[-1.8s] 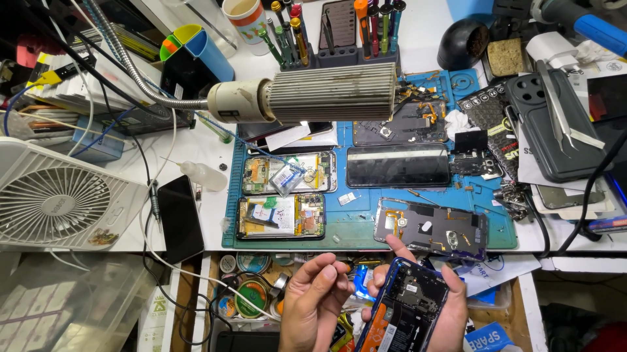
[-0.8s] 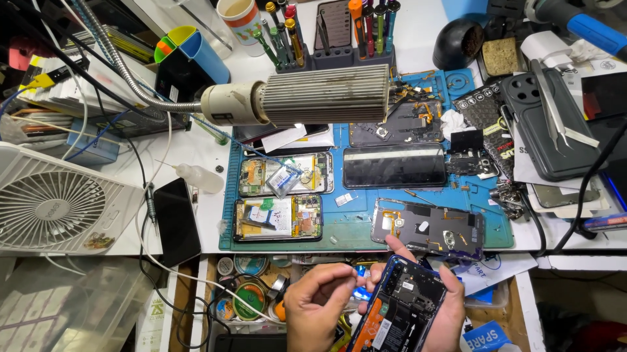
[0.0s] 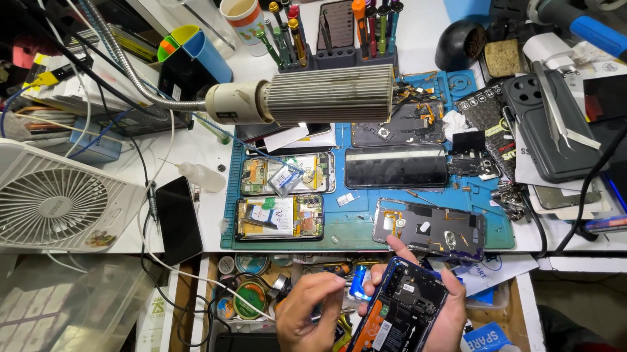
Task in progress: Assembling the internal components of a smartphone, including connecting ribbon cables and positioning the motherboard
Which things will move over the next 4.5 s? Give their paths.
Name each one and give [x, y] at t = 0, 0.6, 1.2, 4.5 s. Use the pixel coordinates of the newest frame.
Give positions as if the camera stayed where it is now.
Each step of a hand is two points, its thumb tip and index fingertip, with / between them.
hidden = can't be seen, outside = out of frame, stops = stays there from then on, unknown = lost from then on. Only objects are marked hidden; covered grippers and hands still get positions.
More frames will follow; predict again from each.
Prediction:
left hand: [341, 291]/[343, 281] [348, 262]/[352, 252] [347, 246]/[342, 220] [319, 312]/[321, 305]

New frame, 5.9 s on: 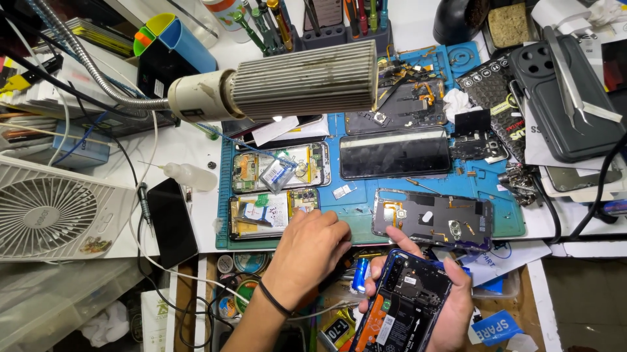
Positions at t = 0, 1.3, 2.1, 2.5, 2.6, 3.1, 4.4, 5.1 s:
opened blue smartphone with exposed internals: [404, 308] [404, 305] [405, 307] [405, 311] [405, 311] [404, 317] [402, 323] [408, 321]
left hand: [350, 241]/[338, 241] [363, 265]/[333, 216] [382, 275]/[376, 271] [382, 281]/[385, 258] [383, 278]/[387, 258] [380, 276]/[383, 273] [368, 295]/[366, 301] [387, 278]/[368, 295]
right hand: [447, 257]/[386, 229] [447, 254]/[389, 225] [461, 271]/[402, 226] [457, 273]/[400, 228] [458, 273]/[399, 230] [456, 282]/[392, 241] [446, 284]/[382, 243] [451, 276]/[386, 237]

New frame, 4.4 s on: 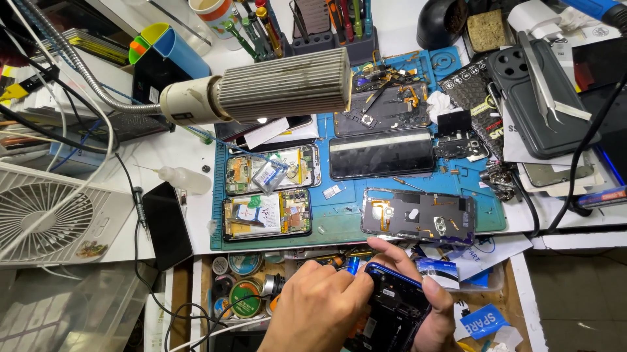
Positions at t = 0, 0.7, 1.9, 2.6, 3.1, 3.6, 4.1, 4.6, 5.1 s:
left hand: [357, 290]/[354, 296] [373, 272]/[356, 289] [358, 288]/[348, 285] [364, 281]/[360, 277] [367, 280]/[371, 261] [367, 279]/[373, 263] [366, 279]/[375, 262] [366, 282]/[374, 271] [364, 280]/[373, 269]
right hand: [429, 276]/[370, 240] [433, 268]/[374, 234] [430, 268]/[372, 232] [430, 253]/[370, 226] [432, 257]/[375, 225] [436, 262]/[377, 226] [433, 264]/[377, 229] [427, 264]/[366, 255] [421, 253]/[365, 252]

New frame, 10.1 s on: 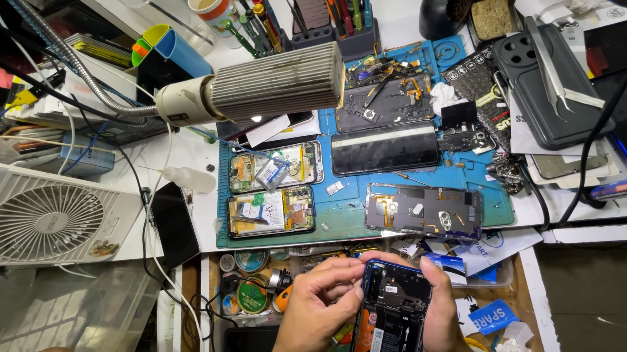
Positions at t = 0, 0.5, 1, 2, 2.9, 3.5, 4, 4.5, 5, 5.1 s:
left hand: [359, 290]/[367, 270] [359, 292]/[367, 272] [362, 285]/[370, 271] [366, 290]/[365, 282] [368, 283]/[370, 274] [370, 274]/[372, 267] [361, 293]/[362, 272] [360, 297]/[366, 281] stops

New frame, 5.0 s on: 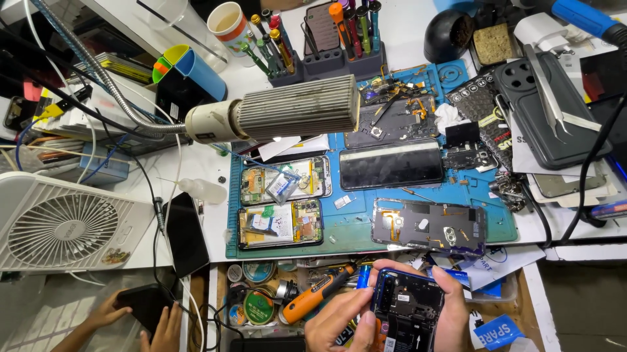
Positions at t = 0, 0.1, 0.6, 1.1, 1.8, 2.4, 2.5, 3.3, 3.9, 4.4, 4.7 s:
tiny silver phone part: hidden hidden hidden hidden hidden [369, 298] [369, 298] [375, 285] stops
left hand: [369, 311]/[369, 286] [369, 312]/[371, 288] [362, 312]/[375, 291] [360, 313]/[372, 295] [367, 314]/[376, 301] [373, 322]/[377, 297] [372, 322]/[379, 298] [373, 322]/[382, 293] stops

